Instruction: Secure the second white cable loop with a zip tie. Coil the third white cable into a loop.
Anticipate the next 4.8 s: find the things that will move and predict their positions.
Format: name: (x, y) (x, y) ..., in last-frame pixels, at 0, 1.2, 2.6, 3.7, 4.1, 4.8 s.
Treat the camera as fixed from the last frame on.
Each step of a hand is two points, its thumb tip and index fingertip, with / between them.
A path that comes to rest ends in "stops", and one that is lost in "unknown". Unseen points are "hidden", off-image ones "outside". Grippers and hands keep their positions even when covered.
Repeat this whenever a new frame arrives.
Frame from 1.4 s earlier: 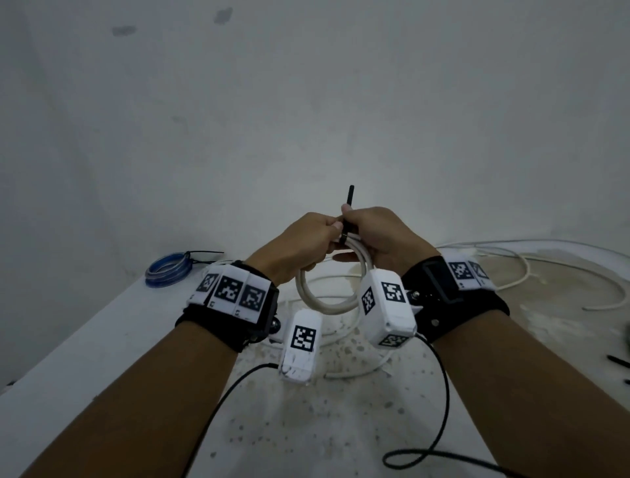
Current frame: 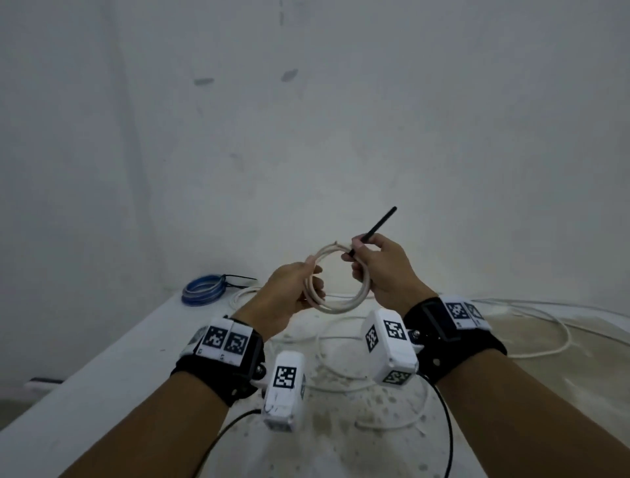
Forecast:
white cable coil: (338, 279) (244, 293) hidden (259, 292) stops
black zip tie: (374, 230) (281, 270) hidden (285, 289) stops
white cable: (561, 345) hidden (426, 295) (374, 334) (374, 352) (385, 357)
left hand: (315, 258)/(324, 274) (214, 290)/(215, 294) (320, 256)/(327, 258) (345, 229)/(346, 238) (360, 274)/(357, 279) (360, 275)/(363, 270)
right hand: (354, 241)/(352, 243) (263, 279)/(272, 276) (407, 354)/(422, 366) (477, 330)/(496, 324) (479, 328)/(481, 330) (478, 327)/(488, 332)

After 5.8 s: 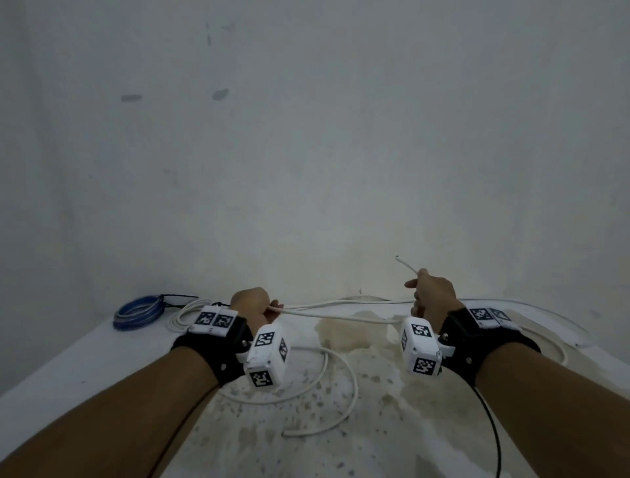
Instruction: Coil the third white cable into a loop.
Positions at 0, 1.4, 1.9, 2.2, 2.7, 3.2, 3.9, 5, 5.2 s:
white cable: (340, 317) (320, 313) (294, 305) (298, 300) (305, 301) (303, 302) (305, 301) (310, 304) (311, 283)
left hand: (265, 302)/(270, 300) (291, 277)/(295, 284) (283, 262)/(292, 269) (296, 262)/(304, 267) (296, 258)/(303, 273) (296, 259)/(301, 275) (301, 258)/(305, 273) (309, 262)/(310, 272) (291, 257)/(288, 277)
right hand: (424, 273)/(408, 285) (362, 270)/(348, 284) (316, 257)/(306, 266) (307, 258)/(307, 270) (317, 269)/(312, 277) (310, 265)/(309, 273) (307, 267)/(305, 286) (312, 269)/(313, 284) (325, 251)/(322, 265)

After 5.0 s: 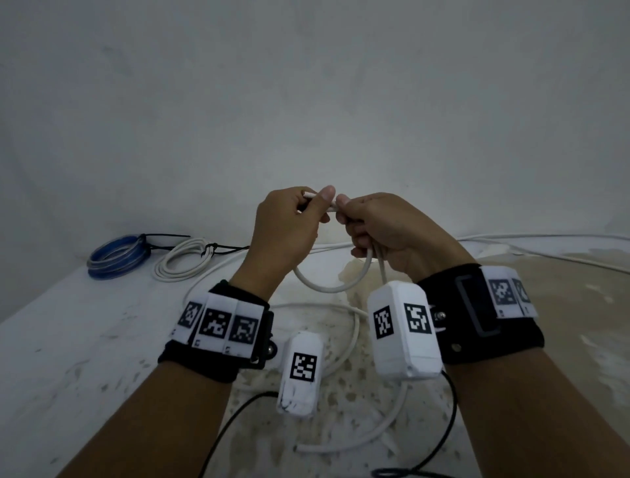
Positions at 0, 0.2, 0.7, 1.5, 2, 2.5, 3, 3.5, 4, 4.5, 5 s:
white cable: (334, 251) (336, 219) (397, 154) (374, 191) (338, 203) (338, 196) (325, 201) (319, 193) (315, 213) (368, 151) (330, 185)
left hand: (332, 184)/(334, 202) (300, 174)/(296, 210) (392, 222)/(415, 225) (329, 150)/(344, 152) (320, 125)/(348, 139) (327, 122)/(359, 137) (338, 92)/(344, 131) (306, 65)/(321, 103) (324, 98)/(334, 134) (311, 198)/(332, 231) (258, 153)/(284, 144)
right hand: (336, 195)/(339, 220) (358, 165)/(355, 189) (479, 87)/(460, 117) (439, 143)/(424, 177) (387, 149)/(381, 186) (387, 134)/(385, 172) (399, 113)/(399, 150) (369, 135)/(382, 170) (361, 132)/(360, 182) (446, 133)/(429, 153) (384, 168)/(366, 187)

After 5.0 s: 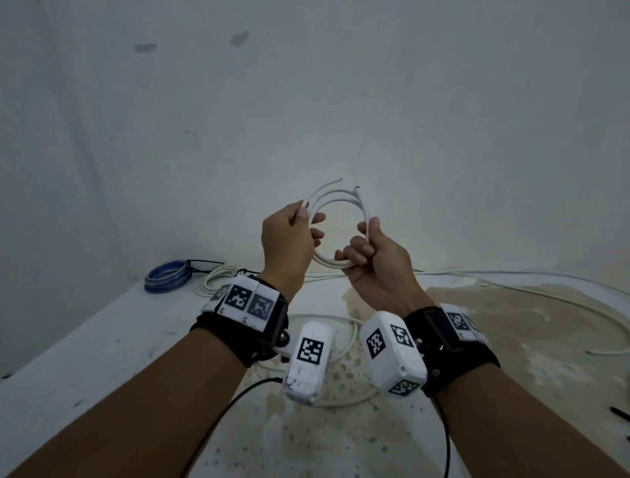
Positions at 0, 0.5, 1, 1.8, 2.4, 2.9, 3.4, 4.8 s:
white cable: (339, 228) (334, 236) (344, 234) (330, 250) (323, 261) (324, 266) (326, 275) (362, 303)
left hand: (298, 209)/(313, 204) (290, 212)/(301, 218) (279, 217)/(289, 222) (314, 208)/(324, 218) (314, 218)/(327, 224) (314, 222)/(313, 230) (323, 245)/(340, 236) (366, 253)/(364, 269)
right hand: (371, 219)/(359, 230) (369, 221)/(364, 237) (379, 221)/(375, 234) (356, 230)/(356, 247) (348, 237)/(346, 254) (346, 243)/(341, 251) (340, 255)/(339, 260) (377, 262)/(381, 271)

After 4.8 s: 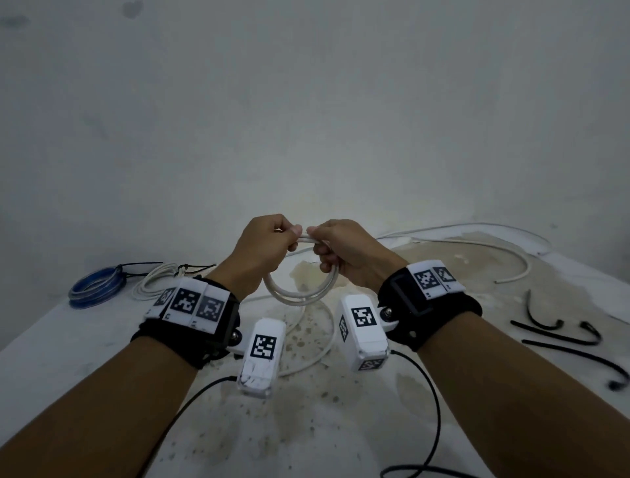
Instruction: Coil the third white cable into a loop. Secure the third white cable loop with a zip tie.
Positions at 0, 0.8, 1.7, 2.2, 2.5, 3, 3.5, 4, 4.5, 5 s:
white cable: (300, 273) (390, 293) (297, 282) (242, 282) (269, 269) (270, 263) (265, 264) (255, 262) (254, 267) (258, 260)
black zip tie: (535, 318) (550, 313) (301, 251) (241, 247) (263, 230) (274, 225) (265, 227) (253, 234) (255, 235) (263, 237)
left hand: (297, 225)/(297, 240) (394, 239)/(392, 258) (297, 237)/(295, 250) (241, 244)/(240, 254) (263, 234)/(264, 242) (263, 224)/(268, 235) (255, 225)/(263, 233) (246, 224)/(254, 234) (254, 228)/(259, 235) (262, 226)/(269, 230)
right hand: (309, 232)/(314, 240) (569, 310)/(565, 325) (311, 241)/(306, 239) (254, 245)/(252, 242) (271, 237)/(268, 237) (275, 231)/(280, 224) (265, 207)/(261, 216) (260, 222)/(252, 220) (261, 226)/(258, 227) (261, 222)/(268, 224)

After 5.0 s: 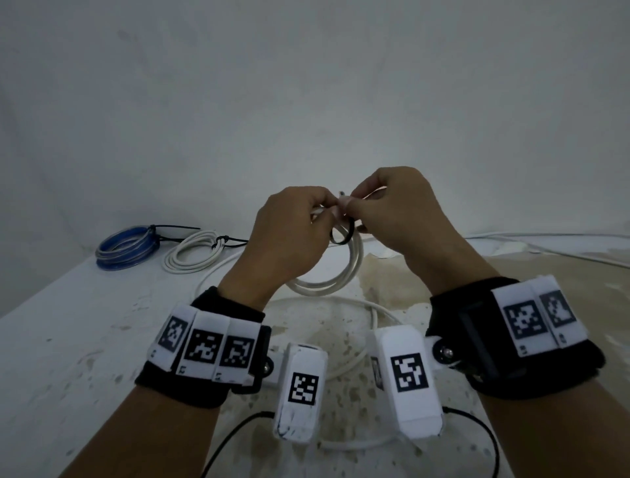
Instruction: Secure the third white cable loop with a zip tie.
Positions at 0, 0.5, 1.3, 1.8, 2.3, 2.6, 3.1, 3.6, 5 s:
white cable: (325, 256) (357, 276) (370, 278) (366, 277) (357, 276) (361, 279) (362, 274) (368, 276) (357, 276)
black zip tie: (344, 225) (374, 223) (378, 204) (380, 204) (373, 205) (377, 208) (376, 198) (377, 201) (356, 196)
left hand: (338, 205)/(348, 212) (371, 220)/(379, 233) (364, 214)/(376, 222) (367, 217)/(379, 234) (355, 217)/(372, 224) (361, 218)/(373, 231) (358, 212)/(376, 226) (364, 216)/(378, 234) (337, 221)/(348, 226)
right hand: (338, 198)/(348, 203) (382, 192)/(383, 198) (369, 186)/(372, 213) (372, 189)/(377, 213) (364, 196)/(370, 213) (366, 201)/(367, 217) (364, 198)/(372, 215) (364, 202)/(373, 223) (340, 212)/(351, 211)

